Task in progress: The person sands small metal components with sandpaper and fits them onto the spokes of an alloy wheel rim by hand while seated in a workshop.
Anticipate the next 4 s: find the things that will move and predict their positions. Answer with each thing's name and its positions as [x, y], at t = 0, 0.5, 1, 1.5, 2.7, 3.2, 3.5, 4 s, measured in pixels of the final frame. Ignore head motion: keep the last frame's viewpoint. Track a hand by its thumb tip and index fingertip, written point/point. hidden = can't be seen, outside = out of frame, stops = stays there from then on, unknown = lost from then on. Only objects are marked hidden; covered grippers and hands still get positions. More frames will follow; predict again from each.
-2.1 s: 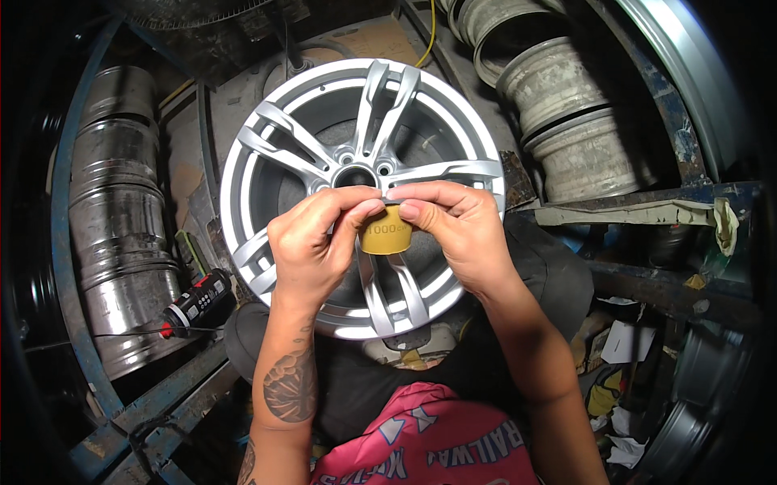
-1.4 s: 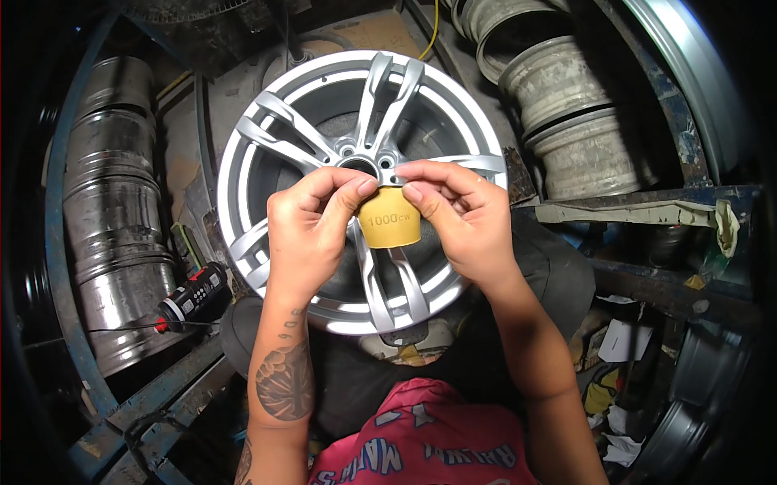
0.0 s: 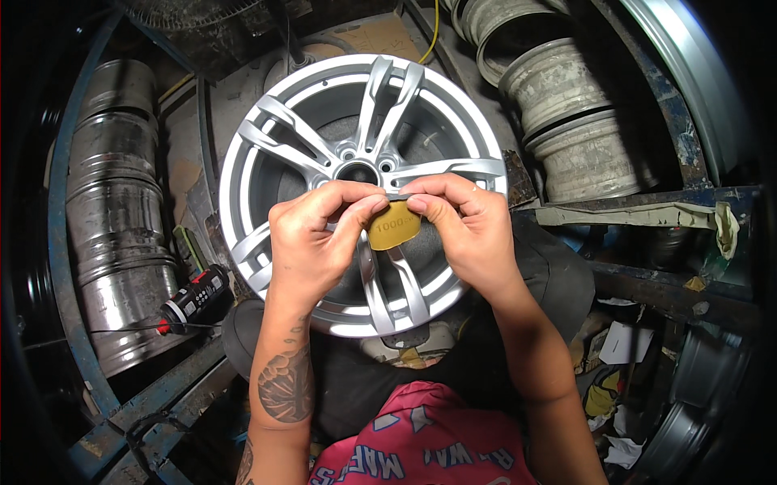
left hand: [373, 200]/[376, 196] [377, 204]/[380, 195] [381, 204]/[381, 195] [375, 195]/[378, 195] [381, 219]/[372, 210] [386, 218]/[369, 213] [379, 208]/[363, 187] [383, 207]/[367, 187]
right hand: [415, 196]/[406, 192] [415, 202]/[405, 196] [417, 198]/[405, 191] [403, 198]/[397, 198] [407, 209]/[398, 200] [407, 214]/[391, 202] [399, 215]/[398, 197] [400, 223]/[393, 201]

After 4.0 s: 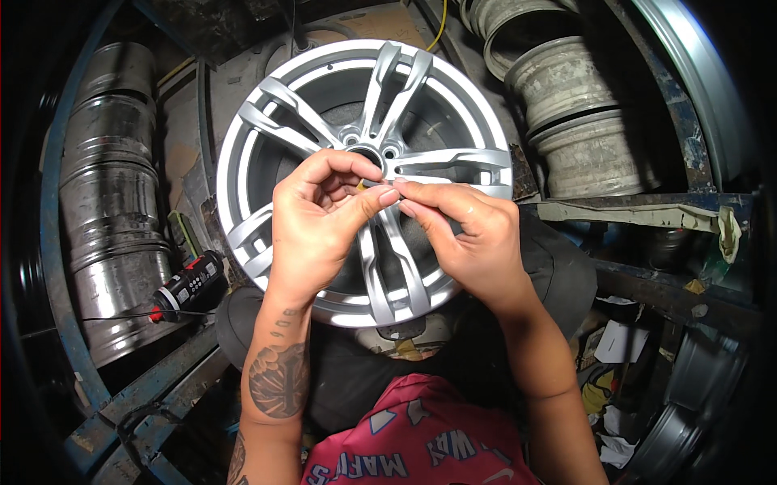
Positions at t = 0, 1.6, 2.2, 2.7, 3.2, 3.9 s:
left hand: [391, 192]/[374, 171] [375, 181]/[382, 163] [392, 187]/[388, 163] [397, 195]/[391, 174] [399, 192]/[397, 175] [287, 107]/[252, 65]
right hand: [407, 209]/[402, 186] [415, 208]/[415, 181] [416, 203]/[422, 193] [412, 210]/[419, 200] [432, 198]/[420, 184] [440, 308]/[419, 294]

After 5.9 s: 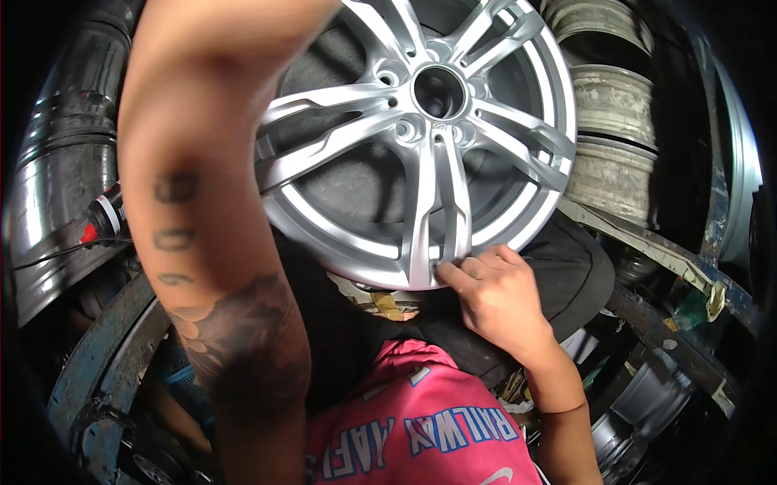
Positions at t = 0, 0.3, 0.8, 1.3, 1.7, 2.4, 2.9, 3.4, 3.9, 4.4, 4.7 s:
right hand: [468, 292]/[451, 270] [465, 292]/[449, 269] [465, 279]/[455, 263] [456, 282]/[450, 268] [457, 284]/[449, 269] [460, 286]/[446, 267] [457, 284]/[447, 270] [451, 279]/[441, 269] [454, 280]/[443, 267] stops

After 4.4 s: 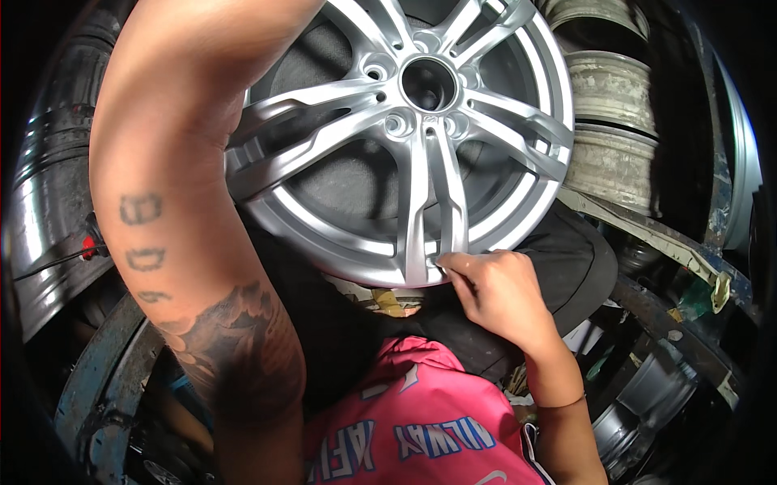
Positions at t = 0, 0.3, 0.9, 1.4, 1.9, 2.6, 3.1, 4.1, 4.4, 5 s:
right hand: [453, 277]/[445, 265] [455, 271]/[445, 261] [540, 188]/[538, 175] [562, 182]/[554, 171] [531, 190]/[547, 176] [534, 193]/[546, 181] [446, 275]/[445, 269] stops

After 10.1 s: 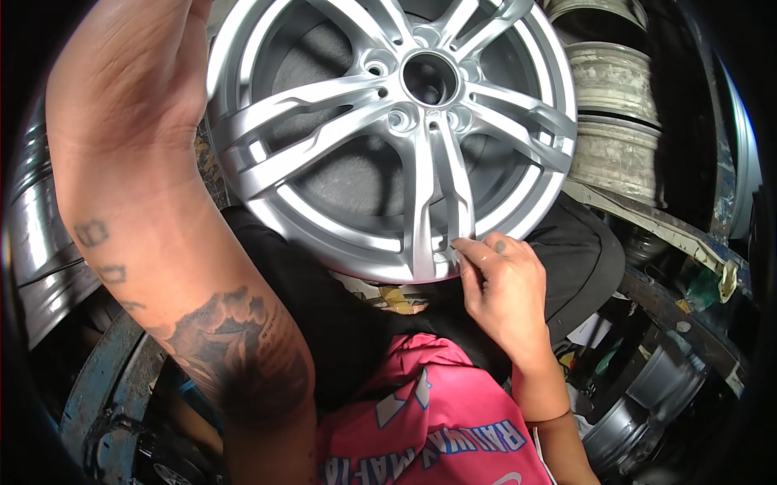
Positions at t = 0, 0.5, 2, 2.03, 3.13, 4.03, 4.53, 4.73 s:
right hand: [461, 264]/[458, 254] [448, 274]/[443, 262] [528, 161]/[536, 138] [524, 155]/[536, 131] [536, 246]/[552, 217] [551, 257]/[563, 228] [552, 176]/[561, 159] [555, 162]/[550, 146]

